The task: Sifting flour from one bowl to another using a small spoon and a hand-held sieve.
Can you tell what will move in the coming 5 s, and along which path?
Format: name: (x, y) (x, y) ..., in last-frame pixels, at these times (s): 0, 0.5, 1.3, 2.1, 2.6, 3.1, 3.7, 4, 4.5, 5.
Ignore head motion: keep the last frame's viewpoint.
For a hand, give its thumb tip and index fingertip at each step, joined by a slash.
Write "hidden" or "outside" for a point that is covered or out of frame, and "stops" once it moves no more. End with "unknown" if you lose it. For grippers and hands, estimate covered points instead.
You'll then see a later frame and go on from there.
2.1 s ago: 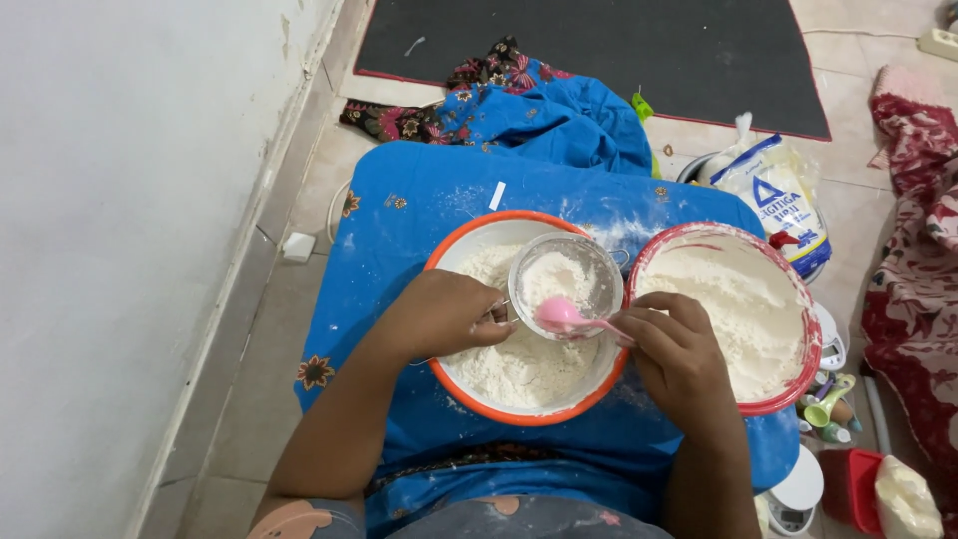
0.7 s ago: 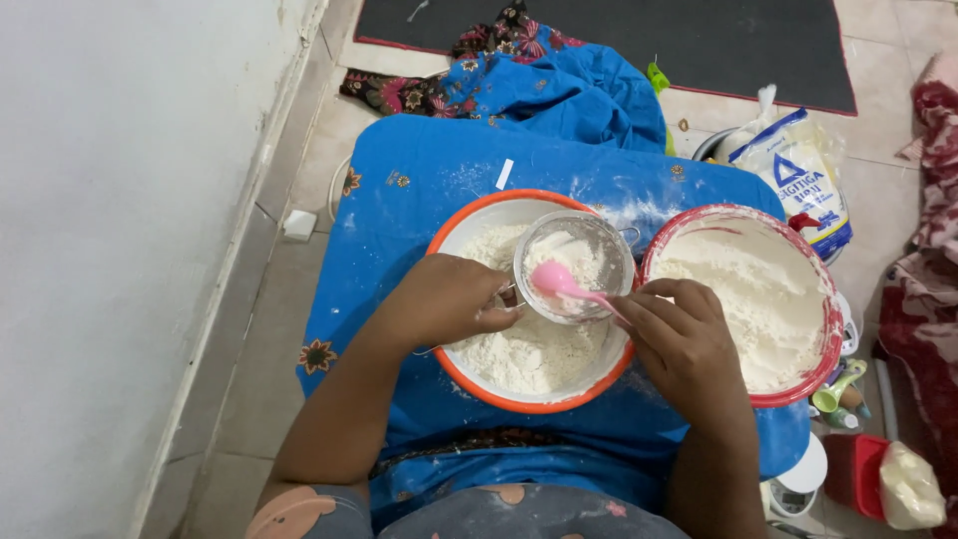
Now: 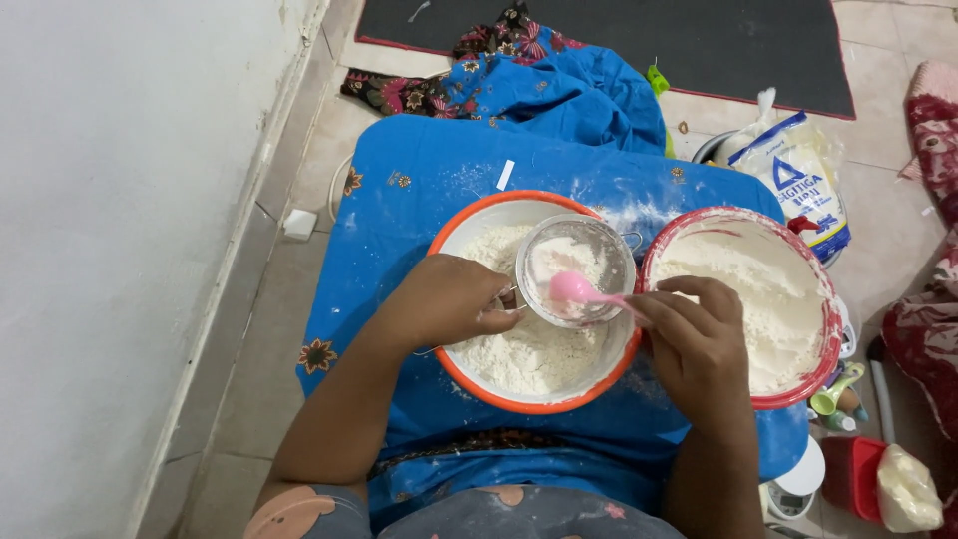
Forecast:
right hand: (639, 311)/(621, 296) (627, 311)/(617, 295) (623, 325)/(618, 296) stops

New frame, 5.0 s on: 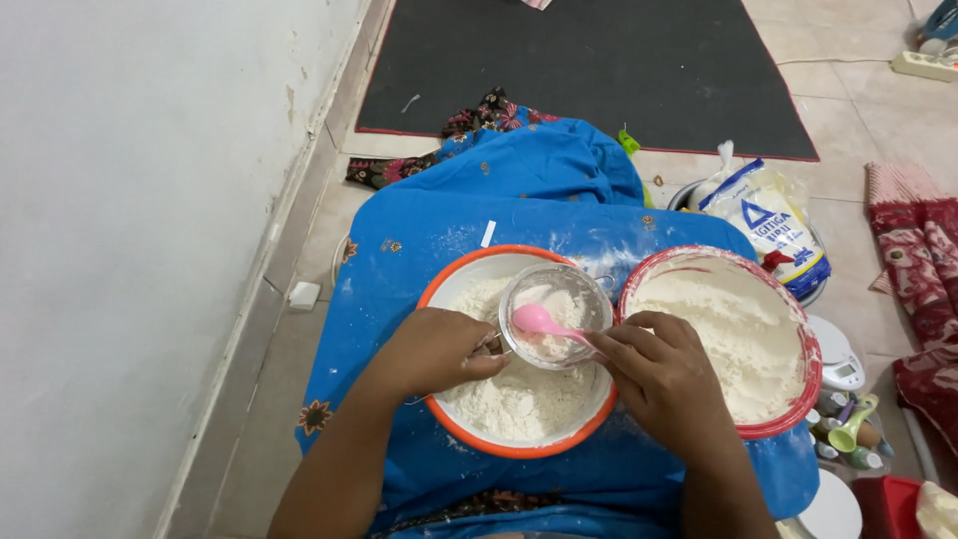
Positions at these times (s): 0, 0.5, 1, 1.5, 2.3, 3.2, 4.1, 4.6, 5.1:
small pink plastic spoon: (552, 328) (558, 332) (562, 318) (568, 340) (562, 337) (555, 335) (573, 342) (574, 342) (574, 351)
right hand: (598, 363)/(588, 339) (593, 364)/(582, 336) (593, 358)/(583, 325) (598, 365)/(592, 343) (586, 375)/(577, 347) (586, 375)/(567, 342) (600, 363)/(594, 344) stops

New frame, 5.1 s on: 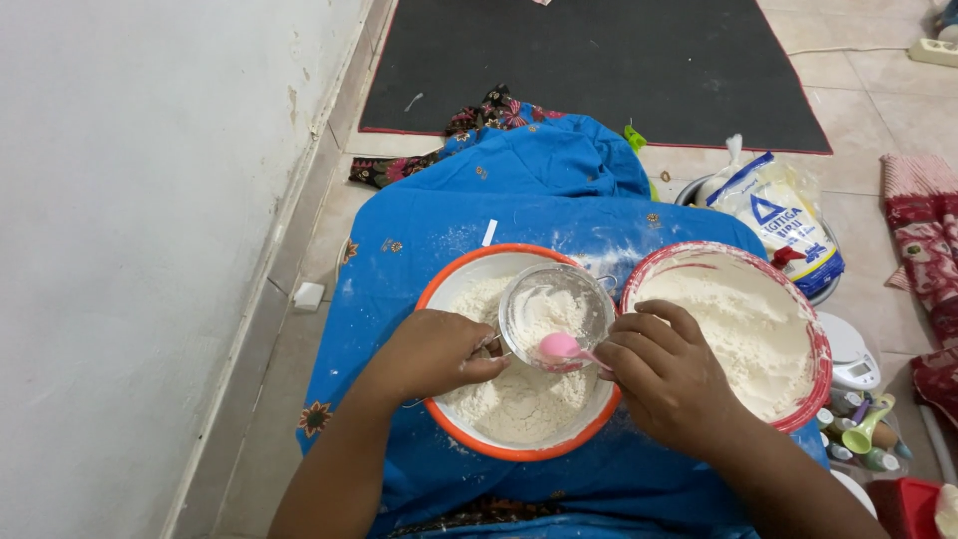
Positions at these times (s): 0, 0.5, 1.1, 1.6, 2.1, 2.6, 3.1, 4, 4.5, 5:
small pink plastic spoon: (576, 352) (572, 359) (574, 342) (569, 346) (549, 311) (583, 343) (575, 308) (552, 336) (545, 329) (575, 362)
right hand: (600, 370)/(597, 352) (602, 386)/(595, 365) (613, 357)/(602, 340) (612, 350)/(597, 345) (593, 346)/(576, 325) (617, 347)/(605, 342) (614, 333)/(601, 318) (594, 359)/(579, 345) (586, 358)/(573, 336) (600, 374)/(597, 364)

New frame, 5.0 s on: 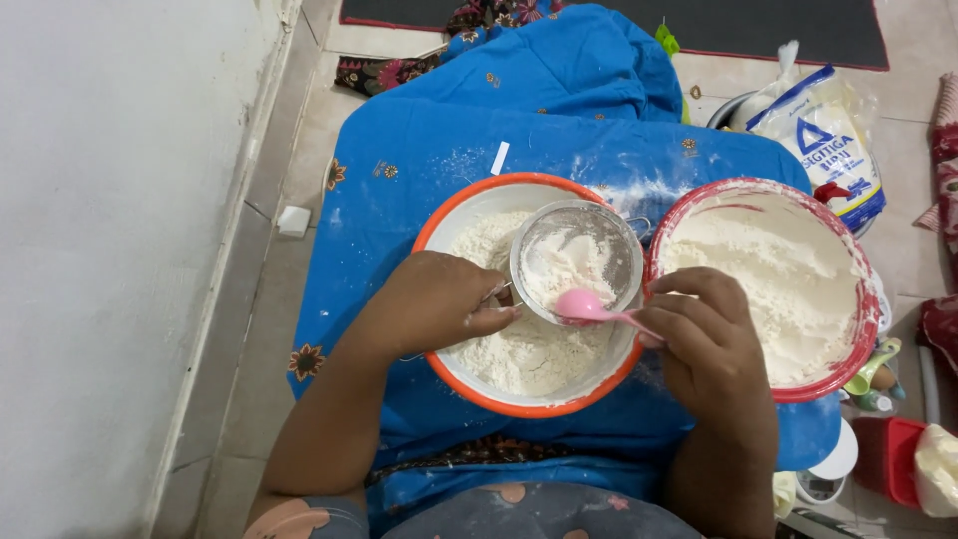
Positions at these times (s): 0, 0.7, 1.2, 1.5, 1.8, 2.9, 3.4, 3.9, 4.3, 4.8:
small pink plastic spoon: (603, 313) (592, 303) (592, 299) (587, 312) (617, 296) (603, 287) (574, 288) (576, 277) (620, 250) (613, 255)
right hand: (631, 328)/(627, 316) (629, 322)/(619, 308) (643, 320)/(633, 304) (629, 332)/(635, 317) (664, 305)/(673, 305) (633, 314)/(635, 298) (621, 326)/(614, 301) (626, 316)/(620, 288) (655, 284)/(659, 275) (645, 289)/(649, 277)

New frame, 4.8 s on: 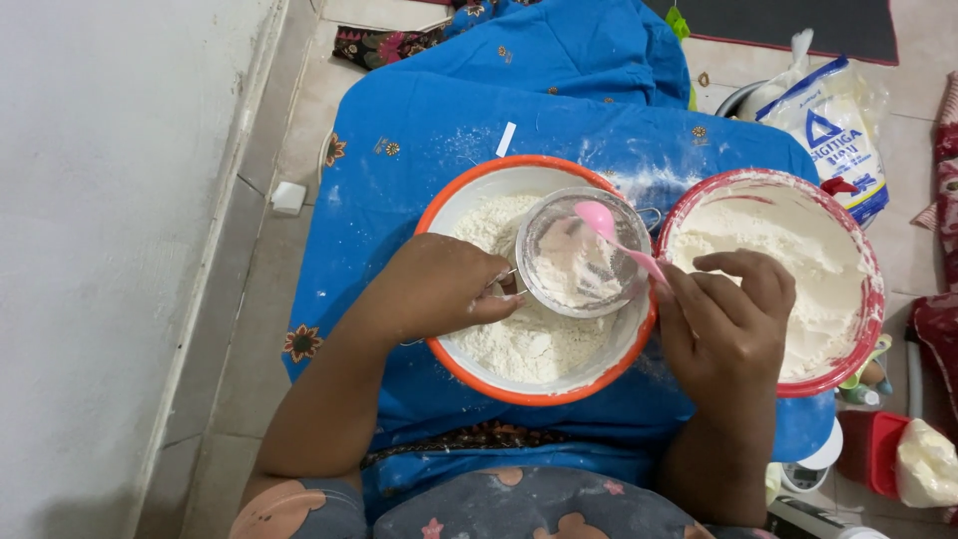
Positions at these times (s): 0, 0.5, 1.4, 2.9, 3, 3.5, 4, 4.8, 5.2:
small pink plastic spoon: (621, 244) (640, 247) (610, 266) (611, 305) (592, 297) (579, 267) (582, 275) (580, 273) (620, 295)
right hand: (652, 280)/(657, 268) (674, 284)/(677, 273) (647, 294)/(651, 289) (653, 323)/(665, 315) (633, 326)/(641, 319) (623, 309)/(626, 288) (631, 308)/(637, 288) (644, 308)/(633, 285) (689, 304)/(683, 307)

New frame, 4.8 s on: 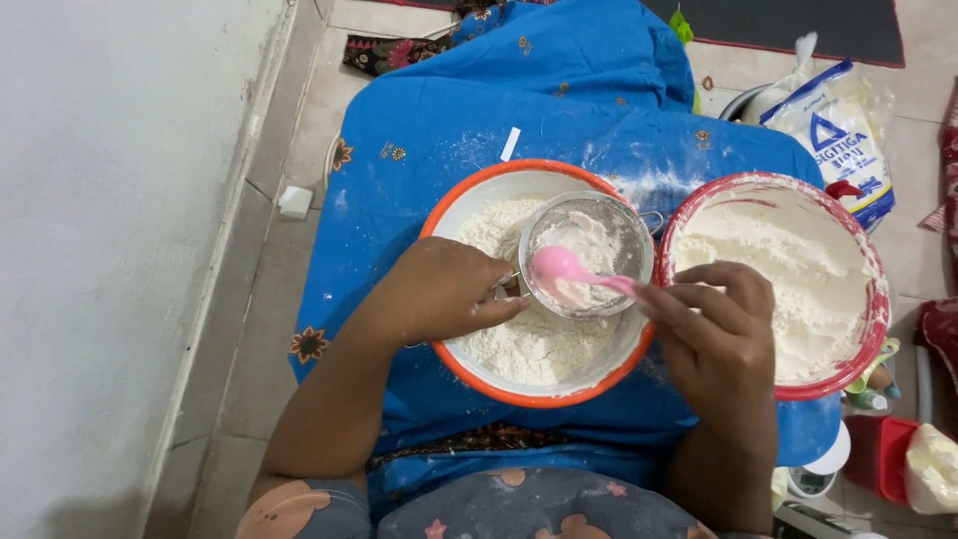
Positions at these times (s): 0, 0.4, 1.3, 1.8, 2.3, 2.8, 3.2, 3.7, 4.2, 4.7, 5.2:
small pink plastic spoon: (585, 275) (625, 297) (588, 280) (615, 309) (639, 307) (634, 292) (597, 272) (584, 256) (613, 266) (598, 286) (594, 280)
right hand: (648, 310)/(638, 287) (694, 306)/(688, 309) (638, 300)/(636, 291) (658, 315)/(657, 308) (680, 310)/(692, 321) (670, 310)/(658, 306) (628, 302)/(621, 287) (619, 305)/(608, 273) (651, 296)/(640, 274) (639, 305)/(629, 285) (629, 303)/(629, 288)

